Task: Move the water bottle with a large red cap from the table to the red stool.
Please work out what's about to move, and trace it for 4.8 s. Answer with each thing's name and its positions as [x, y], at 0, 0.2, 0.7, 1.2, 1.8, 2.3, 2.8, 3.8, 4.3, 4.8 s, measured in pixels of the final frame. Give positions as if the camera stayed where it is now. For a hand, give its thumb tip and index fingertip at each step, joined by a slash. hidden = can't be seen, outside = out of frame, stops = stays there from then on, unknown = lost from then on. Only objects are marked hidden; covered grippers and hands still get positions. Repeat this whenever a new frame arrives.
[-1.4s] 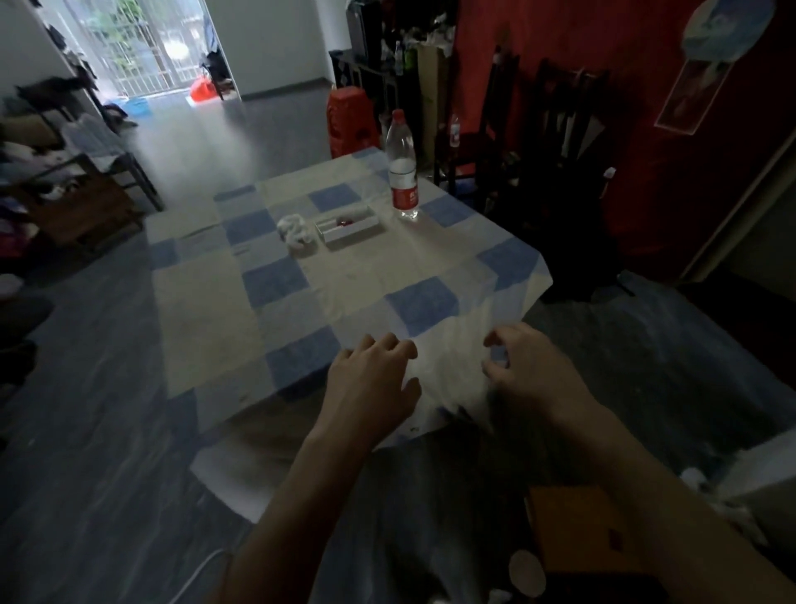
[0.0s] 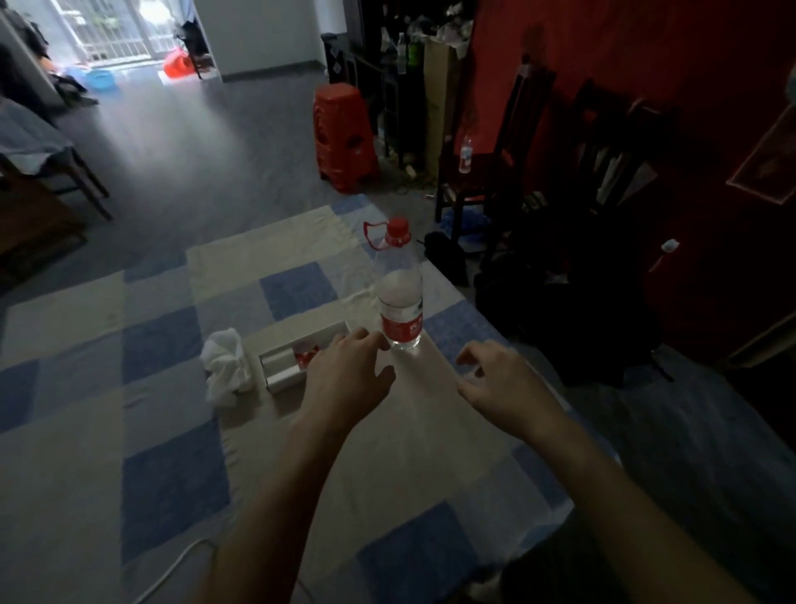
large clear water bottle with red cap and handle: [399, 288] [399, 288] [399, 288] [408, 292] [437, 290] [474, 309] [524, 398] hidden hidden hidden
left hand: [396, 361]/[389, 336] [401, 322]/[385, 297] [413, 260]/[386, 226] [440, 269]/[410, 235] [474, 248]/[446, 214] [530, 278]/[506, 232] [605, 412]/[584, 360] unknown
right hand: [456, 382]/[457, 366] [451, 344]/[453, 330] [451, 307]/[450, 298] [452, 310]/[451, 299] [458, 310]/[466, 289] [496, 333]/[508, 317] [531, 447]/[557, 429] unknown

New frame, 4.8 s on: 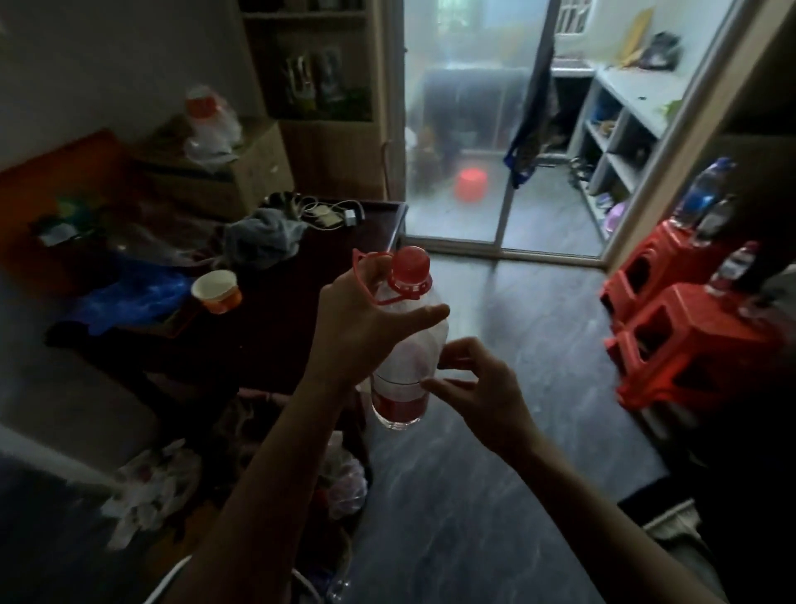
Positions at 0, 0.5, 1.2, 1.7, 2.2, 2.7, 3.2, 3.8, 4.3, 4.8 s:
large clear water bottle with red cap and handle: [405, 344] [501, 308] [547, 197] [646, 189] [740, 164] [766, 168] [791, 202] [782, 272] [782, 277] [790, 258]
left hand: [445, 312]/[413, 271] [549, 272]/[527, 237] [583, 177]/[581, 141] [686, 169]/[689, 147] [783, 146]/[787, 119] outside outside outside outside outside
right hand: [423, 381]/[440, 358] [506, 344]/[526, 333] [544, 227]/[559, 225] [640, 217]/[654, 216] [726, 198]/[741, 195] [750, 194]/[767, 191] [767, 227]/[784, 226] [765, 289]/[778, 293] [761, 296]/[776, 297] [756, 295]/[771, 293]

